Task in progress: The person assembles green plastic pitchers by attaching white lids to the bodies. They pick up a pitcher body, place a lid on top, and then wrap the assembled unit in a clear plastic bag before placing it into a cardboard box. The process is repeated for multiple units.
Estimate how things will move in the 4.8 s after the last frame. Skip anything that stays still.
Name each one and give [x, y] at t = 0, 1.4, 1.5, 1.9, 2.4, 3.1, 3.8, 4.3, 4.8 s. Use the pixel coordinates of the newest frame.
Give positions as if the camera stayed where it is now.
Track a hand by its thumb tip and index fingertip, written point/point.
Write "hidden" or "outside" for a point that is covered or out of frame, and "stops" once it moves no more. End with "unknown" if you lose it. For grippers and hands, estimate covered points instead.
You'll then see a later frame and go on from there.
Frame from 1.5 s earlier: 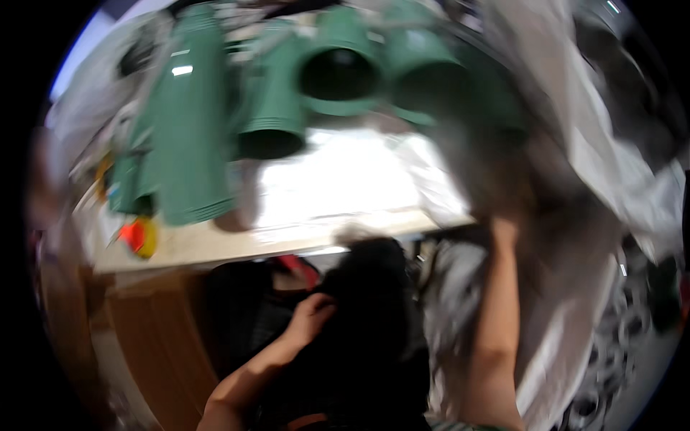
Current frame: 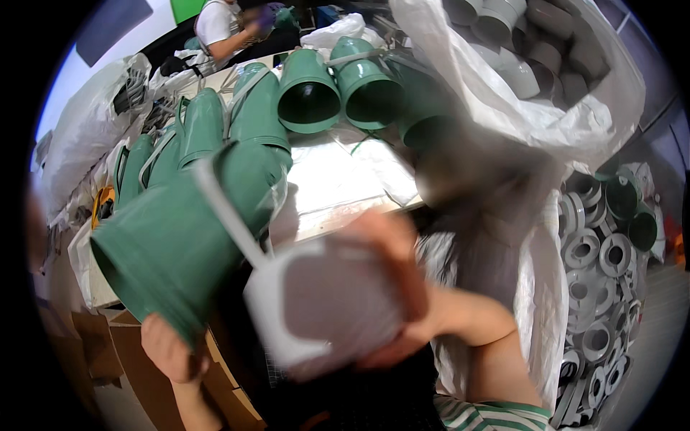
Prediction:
green plastic pitcher body: [189, 232] [286, 265] [298, 275] [299, 271] [263, 303] [258, 303] [278, 300] [278, 303] [292, 306]
white cup-shaped cap: [323, 307] hidden hidden hidden hidden hidden [363, 327] [342, 337] hidden
white round lid with centre hole: hidden hidden hidden [569, 235] [308, 210] [303, 213] [301, 216] [307, 202] [309, 216]
left hand: [190, 328]/[181, 325] [213, 228]/[212, 239] [242, 221]/[235, 234] [269, 204]/[266, 157] [249, 235]/[237, 164] [233, 219]/[234, 190] [298, 226]/[268, 199] [256, 169]/[265, 186] [239, 212]/[248, 205]
right hand: [347, 335]/[347, 196] [561, 248]/[561, 241] [551, 252]/[553, 244] [579, 239]/[583, 216] [304, 250]/[347, 173] [338, 226]/[347, 192] [324, 191]/[330, 200] [293, 203]/[306, 193] [354, 237]/[361, 227]

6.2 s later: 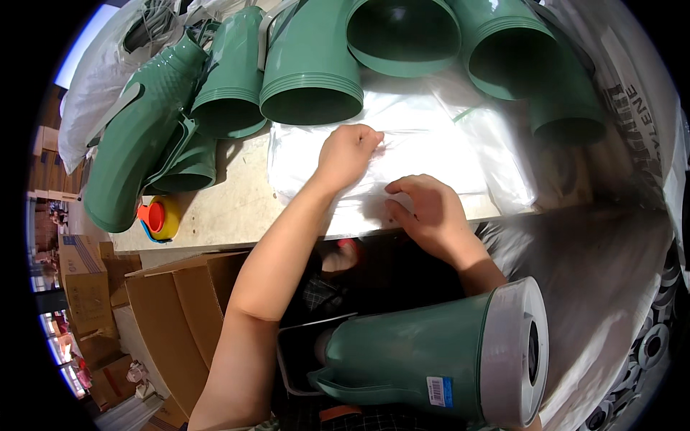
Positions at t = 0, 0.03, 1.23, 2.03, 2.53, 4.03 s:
green plastic pitcher body: [408, 358] [407, 358] [397, 357] [392, 365] [391, 365] [402, 340]
white round lid with centre hole: [517, 351] [517, 353] [509, 355] [499, 350] [498, 353] [523, 311]
clear plastic bag: [377, 162] [376, 162] [364, 166] [438, 203] [434, 194] [503, 259]
left hand: [380, 136]/[372, 150] [377, 134]/[371, 149] [361, 124]/[372, 137] [415, 265]/[406, 268] [420, 233]/[430, 237] [417, 335]/[412, 322]
right hand: [395, 206]/[392, 188] [395, 203]/[392, 181] [390, 203]/[393, 162] [467, 235]/[462, 234] [456, 241]/[466, 232] [490, 279]/[487, 255]

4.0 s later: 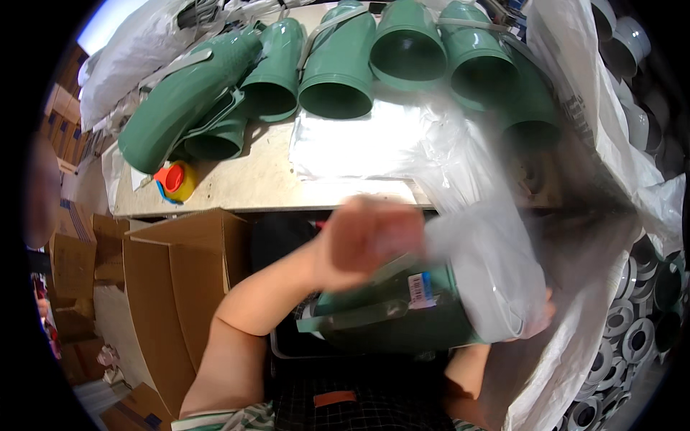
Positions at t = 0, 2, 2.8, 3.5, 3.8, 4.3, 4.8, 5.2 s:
green plastic pitcher body: [185, 99] [199, 93] [268, 188] [249, 230] [324, 257] [372, 269] [359, 311] [358, 307]
white cup-shaped cap: hidden [583, 126] [549, 189] [404, 276] hidden hidden hidden hidden
white round lid with centre hole: hidden hidden hidden hidden hidden [655, 323] [405, 243] [406, 225]
left hand: [410, 234]/[405, 229] [131, 129]/[139, 136] [156, 258]/[164, 239] [120, 263]/[131, 245] [228, 205]/[236, 226] [372, 224]/[412, 150] [309, 294]/[362, 161] [383, 271]/[368, 218]
right hand: [467, 250]/[465, 235] [531, 199]/[610, 179] [568, 216]/[584, 182] [416, 276]/[411, 251] [588, 337]/[596, 326] [632, 348]/[639, 339] [489, 317]/[473, 205] [389, 288]/[452, 249]

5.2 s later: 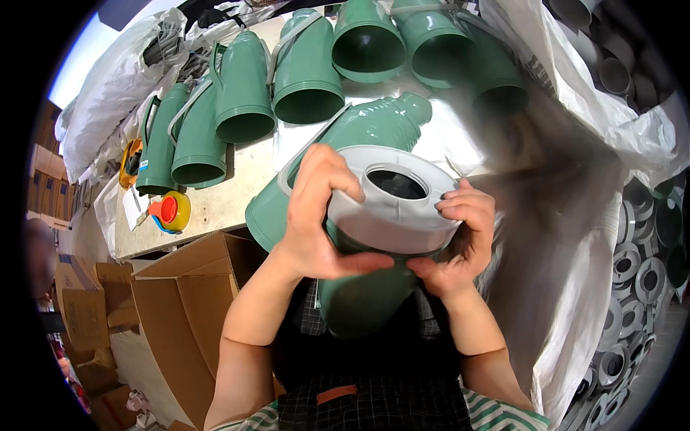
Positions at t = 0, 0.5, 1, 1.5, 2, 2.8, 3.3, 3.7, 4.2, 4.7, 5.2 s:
green plastic pitcher body: [367, 289] [391, 273] [398, 280] [428, 282] [392, 285] [406, 294] [407, 289] [391, 249] [191, 342] [294, 372] hidden
white cup-shaped cap: hidden [322, 324] [325, 324] hidden hidden hidden hidden hidden [243, 375] [305, 398] hidden
white round lid with centre hole: [392, 196] [470, 226] [483, 230] [497, 254] [482, 264] [499, 255] [499, 239] [457, 161] [151, 308] hidden hidden
green plastic pitcher body: [336, 156] [327, 190] [198, 111] [171, 82] stops
clear plastic bag: hidden hidden hidden hidden [362, 133] [387, 150] [436, 153] [410, 208] [213, 350] [294, 384] hidden
left hand: [381, 242]/[357, 196] [283, 220]/[239, 210] [153, 190]/[158, 174] [371, 236]/[370, 218] [349, 129]/[353, 136] [384, 177]/[391, 182] [382, 197]/[385, 185] [319, 331]/[311, 326] [286, 400]/[282, 391] [274, 411]/[278, 404] [246, 339]/[243, 331]
right hand: [390, 258]/[438, 209] [512, 256]/[508, 257] [530, 231]/[520, 248] [539, 231]/[521, 244] [491, 181]/[486, 195] [422, 181]/[420, 176] [495, 190]/[502, 178] [418, 286]/[424, 266] [274, 355]/[262, 348] [376, 281]/[373, 277] [518, 157]/[523, 158]

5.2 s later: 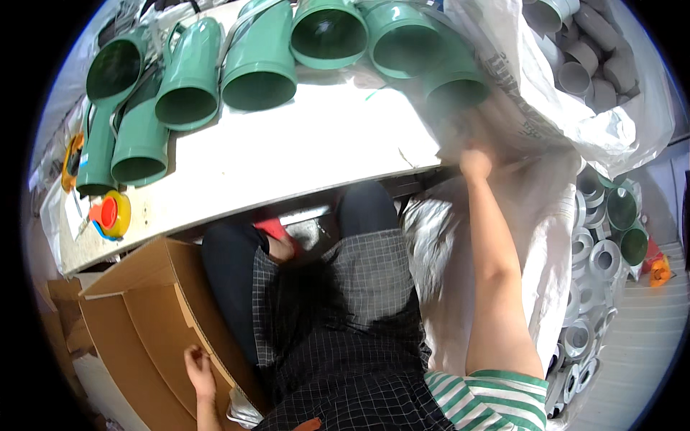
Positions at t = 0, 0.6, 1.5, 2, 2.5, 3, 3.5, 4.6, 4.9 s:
pale green popsicle: hidden [468, 148] [522, 288] [449, 134] [444, 134] [439, 135] stops
green plastic pitcher body: hidden hidden [291, 47] [291, 47] [291, 47] [301, 130] [231, 158] [186, 277] [204, 320]
white cup-shaped cap: hidden hidden hidden hidden hidden hidden [566, 78] [360, 175] [393, 227]
left hand: [206, 358]/[200, 350] [205, 306]/[184, 285] [202, 308]/[186, 286] [206, 310]/[188, 289] [182, 264]/[168, 252] [215, 210]/[195, 192] [213, 219]/[208, 205] [142, 294]/[145, 270] [124, 278]/[131, 258]
right hand: [460, 144]/[465, 144] [475, 171]/[475, 170] [513, 268]/[511, 271] [464, 152]/[463, 151] [456, 166]/[467, 149] [559, 94]/[562, 95] [551, 93]/[555, 88] [393, 160]/[364, 146] [421, 241]/[403, 189]

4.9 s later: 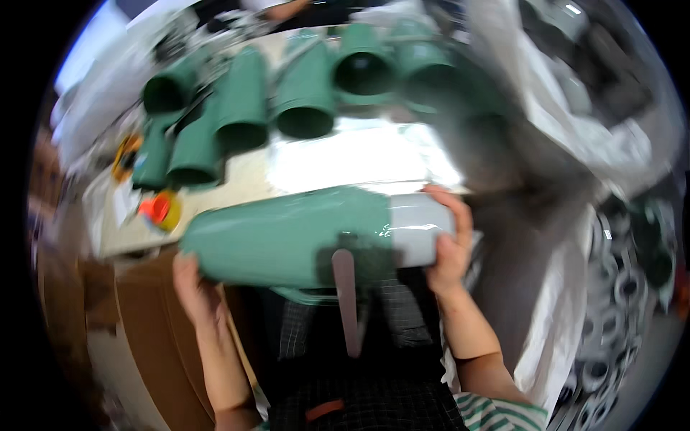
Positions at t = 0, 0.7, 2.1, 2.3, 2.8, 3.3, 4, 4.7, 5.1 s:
green plastic pitcher body: [289, 239] [446, 240] [333, 283] [328, 285] [350, 274] [368, 296] [365, 283] [359, 251] [362, 254]
white round lid with centre hole: hidden hidden [363, 203] [364, 199] [399, 216] [451, 255] [449, 248] [457, 271] [458, 278]
left hand: [181, 260]/[189, 245] [250, 177]/[259, 200] [363, 258]/[330, 193] [369, 245]/[344, 208] [329, 191]/[338, 180] [349, 161]/[346, 162] [343, 154]/[339, 159] [333, 151]/[333, 155] [331, 148]/[330, 152]
right hand: [442, 238]/[430, 198] [586, 314]/[602, 320] [399, 257]/[429, 193] [378, 256]/[413, 212] [443, 238]/[451, 236] [495, 223]/[478, 234] [441, 181]/[420, 184] [349, 184]/[344, 154] [356, 189]/[350, 160]

